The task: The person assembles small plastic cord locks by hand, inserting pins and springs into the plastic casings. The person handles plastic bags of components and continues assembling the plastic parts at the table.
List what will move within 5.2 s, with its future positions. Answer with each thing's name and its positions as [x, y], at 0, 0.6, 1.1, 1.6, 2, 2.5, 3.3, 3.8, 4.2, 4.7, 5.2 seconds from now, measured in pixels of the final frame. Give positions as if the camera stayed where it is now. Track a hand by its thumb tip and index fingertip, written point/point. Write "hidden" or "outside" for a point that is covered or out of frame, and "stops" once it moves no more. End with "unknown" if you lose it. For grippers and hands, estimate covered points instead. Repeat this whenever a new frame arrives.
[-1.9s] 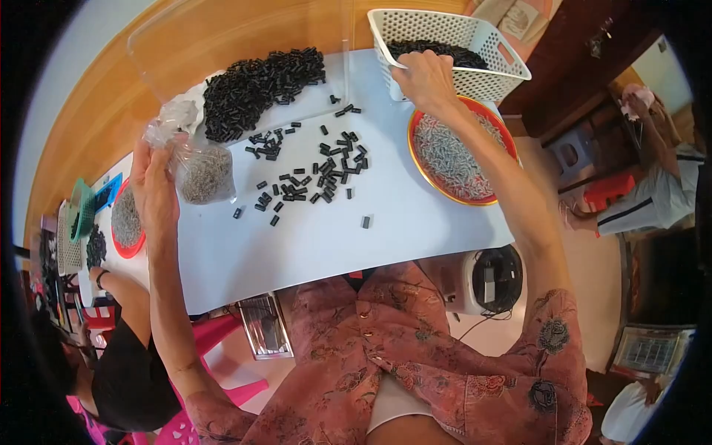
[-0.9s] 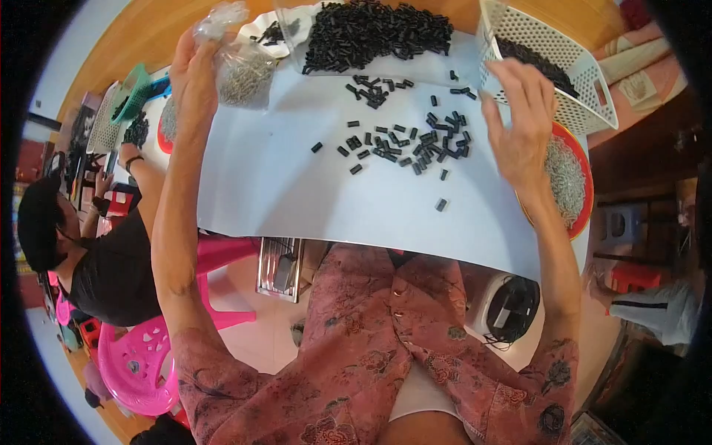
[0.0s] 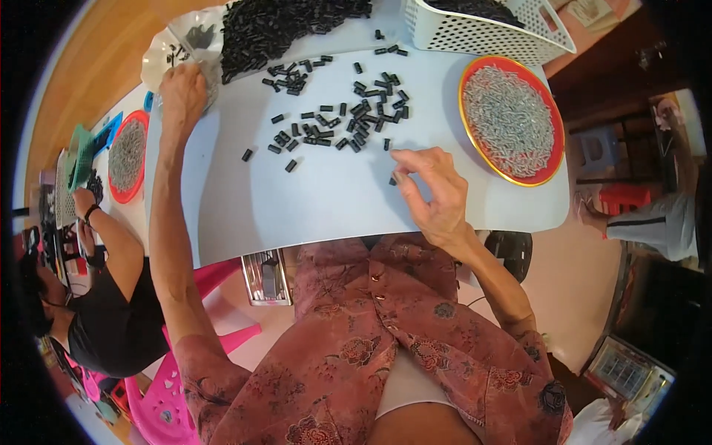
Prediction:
clear plastic bag of metal springs: [208, 82] [196, 90] [184, 96] stops
black cord lock casing: [402, 52] [402, 52] [402, 52] [402, 52] [402, 52] [402, 52] [402, 52] [402, 52] [402, 52] [378, 61] [382, 50]
left hand: [197, 73]/[197, 69] [175, 83]/[180, 68] [155, 85]/[150, 74] [270, 141]/[249, 117] [328, 112]/[318, 85] [345, 126]/[344, 97] [385, 170]/[389, 156] [388, 172]/[392, 157] [391, 176]/[395, 160] [368, 171]/[372, 156] [354, 164]/[356, 149]
right hand: [403, 178]/[400, 156] [414, 175]/[409, 159] [411, 170]/[405, 155] [401, 177]/[395, 162] [399, 181]/[395, 167] [467, 154]/[468, 141] [501, 98]/[503, 99] [496, 94]/[498, 95] [411, 60]/[407, 55] [388, 64]/[382, 56] [390, 51]/[385, 45]

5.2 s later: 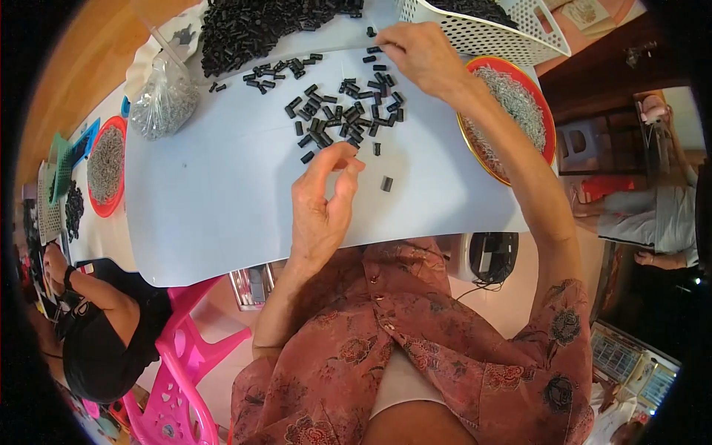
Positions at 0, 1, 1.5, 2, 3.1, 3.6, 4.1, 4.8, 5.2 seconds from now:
black cord lock casing: [375, 49] [373, 109] [394, 129] [401, 132] [391, 164] [390, 169] [384, 167] [387, 167] [390, 169]
left hand: [351, 172]/[351, 155] [373, 126]/[384, 127] [396, 140]/[392, 127] [394, 133]/[407, 129] [387, 174]/[394, 165] [387, 177]/[392, 168] [379, 178]/[388, 166] [381, 178]/[390, 166] [385, 180]/[390, 164]
right hand: [383, 51]/[377, 45] [388, 119]/[377, 102] [409, 140]/[404, 125] [410, 145]/[409, 123] [503, 66]/[501, 61] [472, 129]/[471, 114] [487, 129]/[489, 119] [481, 147]/[483, 145] [482, 145]/[485, 147]

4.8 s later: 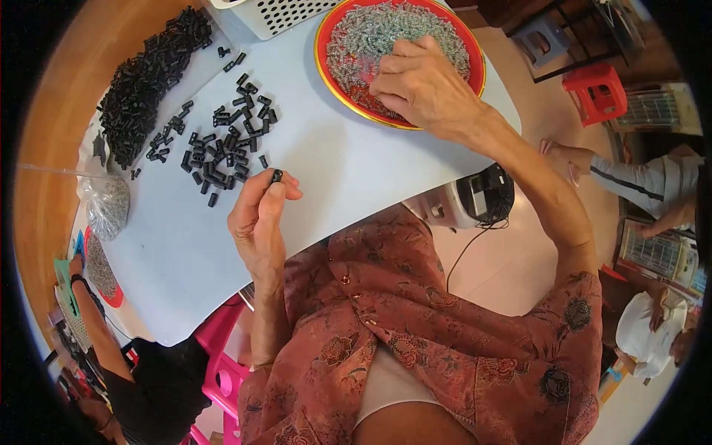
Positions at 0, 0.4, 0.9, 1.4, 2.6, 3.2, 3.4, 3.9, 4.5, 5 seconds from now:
black cord lock casing: [276, 176] [280, 176] [280, 175] [281, 175] [295, 168] [303, 182] [296, 181] [274, 189] [276, 196] [261, 180]
small black plunger pin: hidden hidden hidden hidden hidden hidden hidden hidden [228, 99] [264, 169]
left hand: [274, 189]/[281, 172] [279, 190]/[281, 170] [280, 189]/[282, 170] [280, 188]/[284, 171] [297, 180]/[294, 165] [304, 195]/[307, 184] [297, 192]/[299, 181] [277, 203]/[284, 196] [276, 209]/[282, 198] [261, 193]/[272, 183]
right hand: [384, 98]/[385, 95] [386, 94]/[392, 94] [380, 94]/[393, 97] [384, 96]/[387, 94] [309, 157]/[295, 149] [304, 167]/[300, 168] [302, 170]/[296, 169] [258, 139]/[260, 137] [235, 97]/[232, 93] [273, 159]/[256, 159]

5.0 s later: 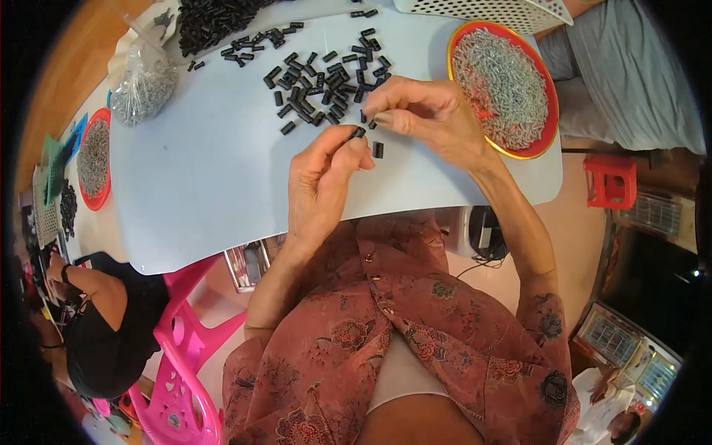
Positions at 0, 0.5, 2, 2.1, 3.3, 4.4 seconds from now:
black cord lock casing: [358, 132] [378, 132] [383, 138] [382, 138] [380, 135] [386, 124]
small black plunger pin: [372, 123] [384, 128] [388, 135] [387, 135] [384, 132] [388, 119]
left hand: [356, 144]/[365, 140] [375, 146]/[380, 136] [378, 144]/[384, 148] [377, 144]/[384, 148] [378, 137]/[377, 155] [379, 132]/[390, 141]
right hand: [385, 118]/[369, 110] [395, 130]/[385, 119] [401, 135]/[392, 129] [400, 136]/[391, 129] [398, 133]/[388, 126] [384, 146]/[383, 107]

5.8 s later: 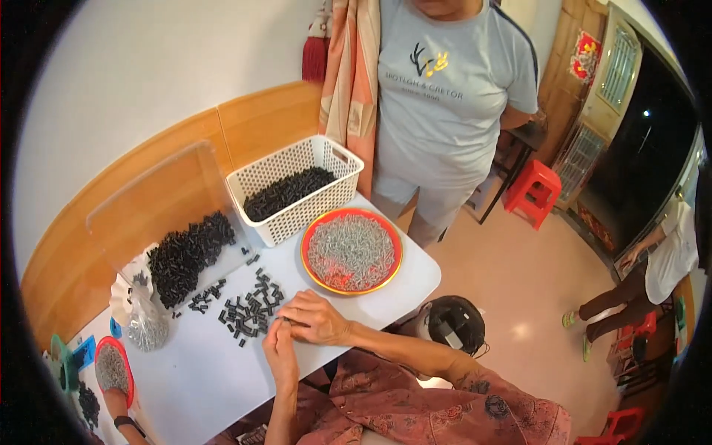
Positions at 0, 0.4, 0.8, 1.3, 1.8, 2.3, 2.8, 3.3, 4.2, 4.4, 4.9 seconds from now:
black cord lock casing: [283, 319] [281, 315] [278, 319] [260, 243] hidden hidden hidden hidden hidden hidden hidden
black cord lock casing: [256, 258] [256, 258] [256, 258] hidden hidden hidden [263, 255] [255, 263] [262, 305] [265, 311] [267, 325]
left hand: [283, 323]/[291, 331] [279, 320]/[289, 320] [277, 324]/[287, 323] [261, 251]/[261, 242] [283, 290]/[286, 281] [289, 349]/[288, 339] [292, 348]/[291, 339] [278, 339]/[286, 335] [271, 314]/[265, 306] [274, 317]/[265, 308] [275, 334]/[272, 330]
right hand: [288, 329]/[282, 313] [297, 325]/[286, 301] [302, 331]/[298, 304] [296, 319]/[285, 306] [297, 329]/[285, 315] [266, 268]/[256, 264] [270, 257]/[262, 252] [259, 262]/[259, 260] [272, 303]/[266, 298] [273, 312]/[270, 307] [267, 313]/[265, 312]

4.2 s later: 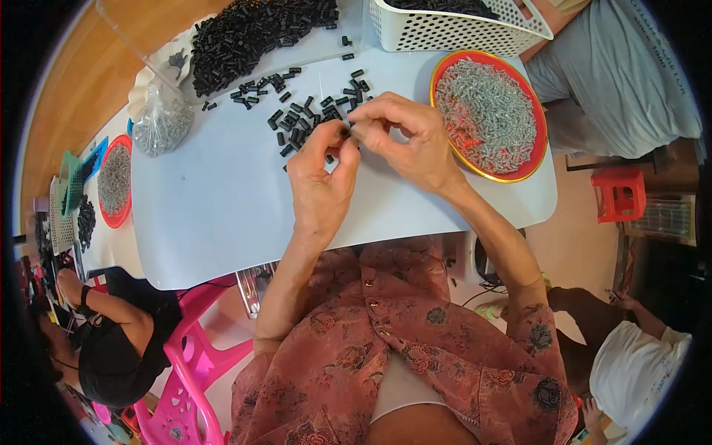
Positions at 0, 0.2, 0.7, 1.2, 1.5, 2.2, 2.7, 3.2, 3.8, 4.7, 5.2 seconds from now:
black cord lock casing: [347, 129] [347, 138] [334, 159] [357, 174] [375, 176] [380, 177] [378, 173] [379, 170] [372, 172] [328, 186] [329, 186]
small black plunger pin: hidden hidden hidden hidden hidden hidden hidden hidden hidden [326, 91] [314, 101]
small metal spring: hidden hidden hidden hidden hidden hidden [437, 131] [394, 168] [385, 169] hidden hidden
left hand: [352, 144]/[347, 129] [353, 150]/[347, 133] [343, 175]/[340, 166] [352, 190]/[353, 178] [362, 190]/[362, 179] [361, 190]/[362, 182] [369, 184]/[368, 175] [374, 183]/[374, 166] [373, 187]/[373, 172] [352, 200]/[349, 185] [351, 199]/[349, 187]
right hand: [364, 132]/[357, 121] [358, 144]/[355, 135] [347, 141]/[344, 139] [381, 110]/[380, 106] [467, 98]/[466, 91] [466, 115]/[470, 113] [449, 133]/[451, 128] [414, 171]/[416, 163] [403, 175]/[401, 168] [331, 92]/[323, 86] [328, 108]/[324, 100]

